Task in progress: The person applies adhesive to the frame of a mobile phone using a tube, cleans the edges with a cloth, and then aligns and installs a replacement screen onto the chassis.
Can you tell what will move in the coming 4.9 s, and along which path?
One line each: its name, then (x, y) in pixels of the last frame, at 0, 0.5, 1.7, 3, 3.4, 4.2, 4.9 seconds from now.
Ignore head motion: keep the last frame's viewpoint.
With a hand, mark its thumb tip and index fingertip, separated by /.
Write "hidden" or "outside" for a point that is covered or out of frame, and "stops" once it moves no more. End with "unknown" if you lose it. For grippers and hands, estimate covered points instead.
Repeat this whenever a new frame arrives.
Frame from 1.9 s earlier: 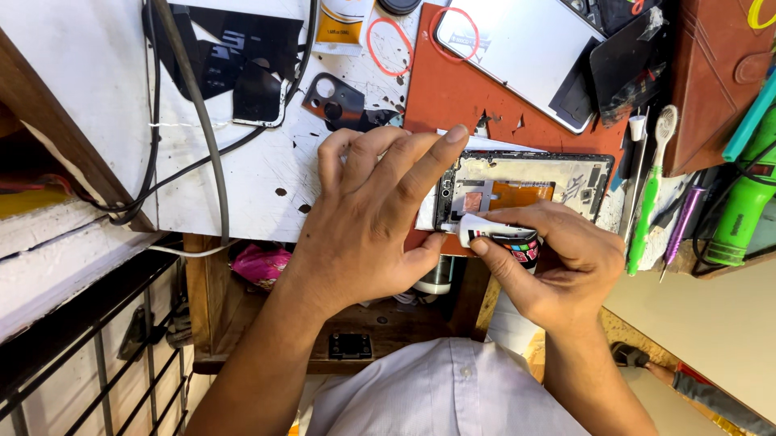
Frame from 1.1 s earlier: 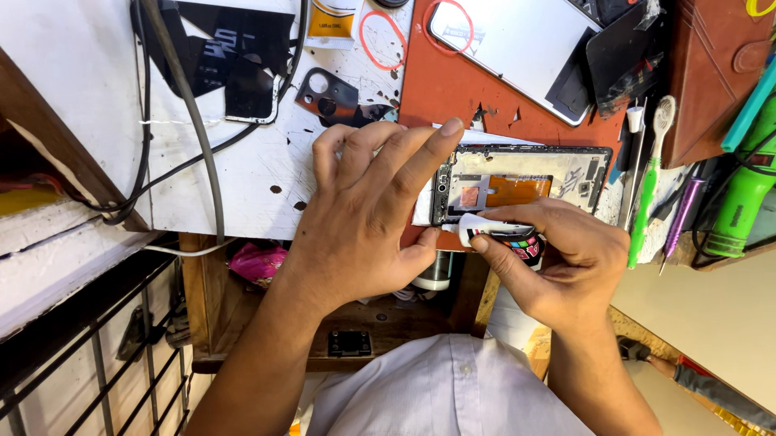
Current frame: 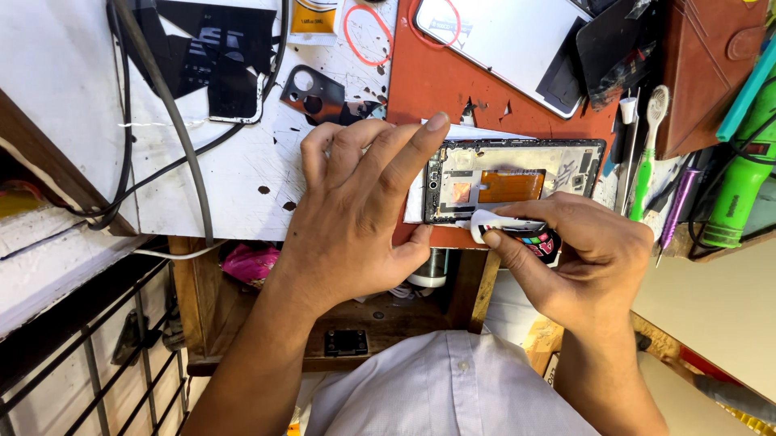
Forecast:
black adhesive tube with white nozzle: (518, 234) (532, 235) (589, 233) (647, 233) (707, 261) (692, 190) (668, 167)
left hand: (426, 226)/(431, 126) (431, 226)/(432, 126) (431, 226)/(435, 123) (427, 223)/(431, 115) (426, 223)/(432, 111) (421, 213)/(428, 92) (416, 209)/(426, 91)
right hand: (488, 232)/(508, 206) (505, 230)/(522, 207) (563, 230)/(580, 206) (620, 226)/(645, 208) (675, 257)/(697, 238) (668, 187)/(711, 178) (637, 151)/(675, 140)

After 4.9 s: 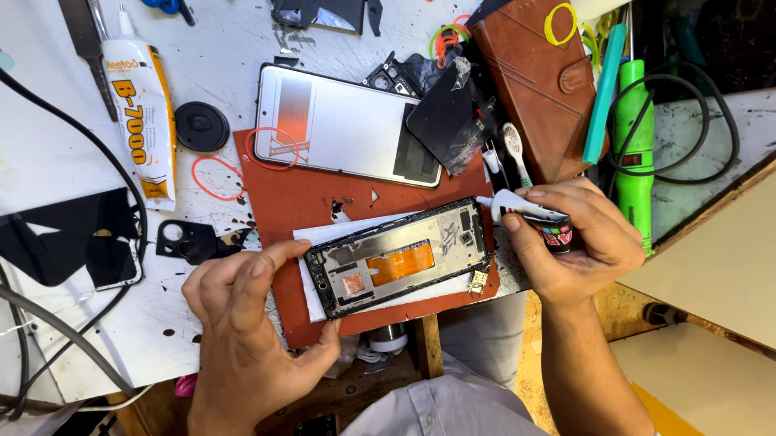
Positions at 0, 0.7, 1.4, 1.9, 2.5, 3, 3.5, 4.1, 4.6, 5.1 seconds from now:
black adhesive tube with white nozzle: (535, 219) (532, 219) (538, 219) (540, 223) (544, 229) (546, 233) (544, 235) (547, 240) (543, 237) (546, 244)
right hand: (506, 209)/(532, 194) (506, 209)/(531, 192) (512, 208)/(536, 192) (517, 213)/(541, 193) (520, 218)/(542, 199) (520, 219)/(541, 200) (521, 222)/(542, 204) (523, 228)/(541, 207) stops

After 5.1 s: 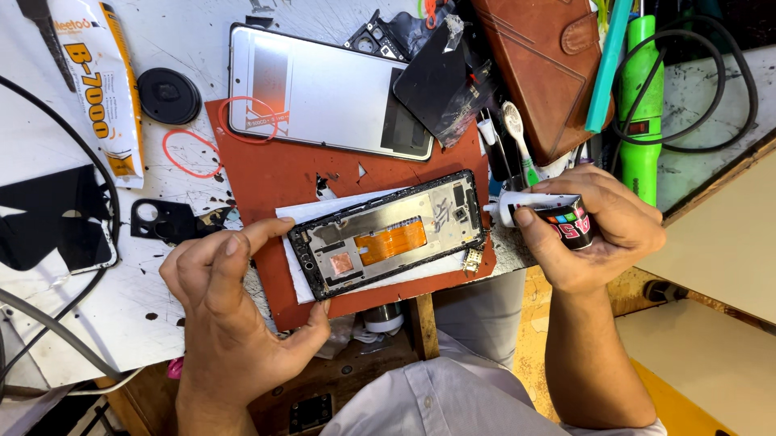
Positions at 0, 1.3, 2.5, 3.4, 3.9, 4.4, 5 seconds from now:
black adhesive tube with white nozzle: (549, 216) (552, 226) (553, 240) (543, 245) (547, 242) (558, 187) (525, 186)
right hand: (524, 200)/(545, 181) (529, 217)/(546, 194) (527, 229)/(542, 209) (514, 239)/(527, 215) (519, 234)/(536, 213) (535, 178)/(560, 158) (500, 180)/(525, 161)

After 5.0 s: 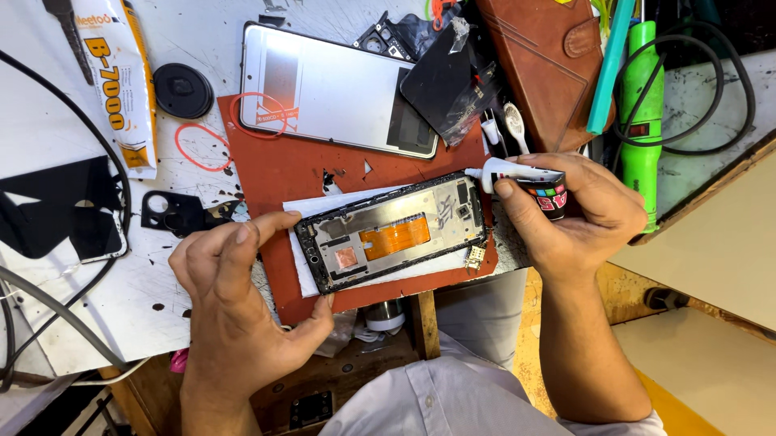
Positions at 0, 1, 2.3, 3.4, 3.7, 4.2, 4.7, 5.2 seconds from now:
black adhesive tube with white nozzle: (529, 185) (468, 39) hidden hidden hidden hidden hidden hidden
wooden drawer: (321, 373) (321, 373) (321, 373) (321, 373) (321, 373) (321, 373) (296, 287) (289, 301)
pink packet: (179, 361) (179, 361) (179, 361) (179, 403) (202, 416) (294, 405) outside outside
left hand: (321, 292)/(247, 221) (324, 374)/(263, 318) outside (262, 372)/(284, 341) (192, 423)/(190, 349) (318, 419)/(299, 383) (192, 382)/(174, 378) (255, 295)/(175, 246)
right hand: (504, 179)/(528, 161) (436, 35)/(466, 28) (607, 386)/(639, 359) outside outside outside (363, 414)/(364, 403) outside

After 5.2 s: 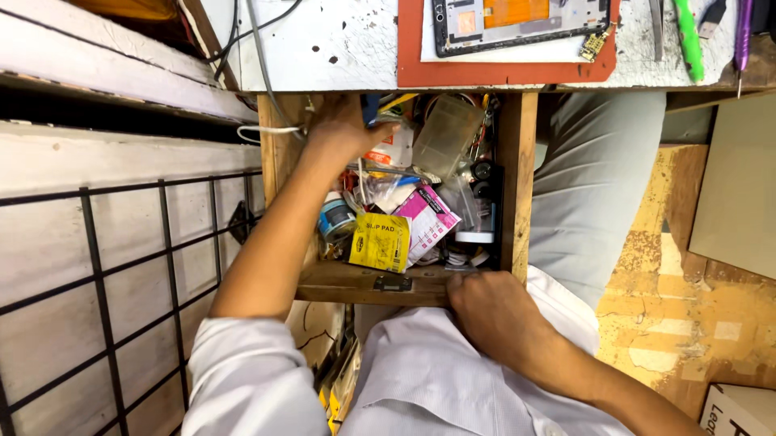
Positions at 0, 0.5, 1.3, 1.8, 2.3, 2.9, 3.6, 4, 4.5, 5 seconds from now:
blue plastic packet: (373, 109) (428, 151) (442, 177) stops
white and orange plastic packet: (388, 148) (436, 200) (416, 188) (413, 167) (413, 167) hidden hidden hidden hidden hidden
small white cloth: hidden hidden hidden (403, 154) (555, 191) (715, 75) (663, 136) (697, 121) outside outside
left hand: (398, 130)/(355, 77) (453, 171)/(425, 116) (413, 218)/(390, 141) (396, 141)/(407, 153) (545, 180)/(567, 114) (654, 92)/outside (648, 126)/(680, 92) (646, 141)/(650, 126) (532, 9)/outside (473, 81)/outside
right hand: (463, 302)/(467, 295) (455, 311)/(475, 306) (455, 312)/(476, 308) (467, 317)/(485, 297) (565, 184)/(557, 180) outside/(703, 78) (650, 191)/(667, 133) (703, 128)/(695, 122) outside outside

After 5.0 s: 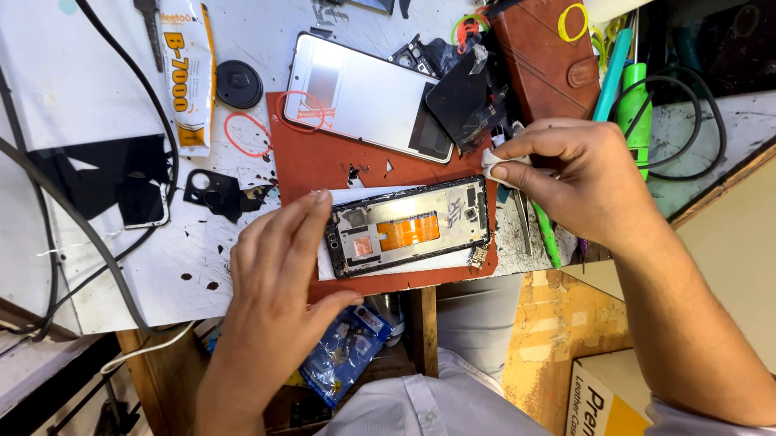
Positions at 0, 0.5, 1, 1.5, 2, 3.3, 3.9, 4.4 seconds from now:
small white cloth: (497, 162) (493, 159) (480, 173) (475, 176) (484, 181) (487, 242) (540, 309) (491, 353)
left hand: (360, 304)/(322, 200) (350, 288)/(272, 199) (353, 289)/(276, 206) (353, 286)/(282, 208) (352, 289)/(291, 212) (354, 286)/(290, 211) (362, 311)/(285, 210) (490, 356)/(485, 338)
right hand: (496, 173)/(494, 158) (500, 166)/(496, 153) (491, 180)/(485, 165) (501, 186)/(475, 169) (509, 194)/(481, 176) (525, 271)/(488, 243) (562, 300)/(555, 292) (521, 363)/(514, 353)

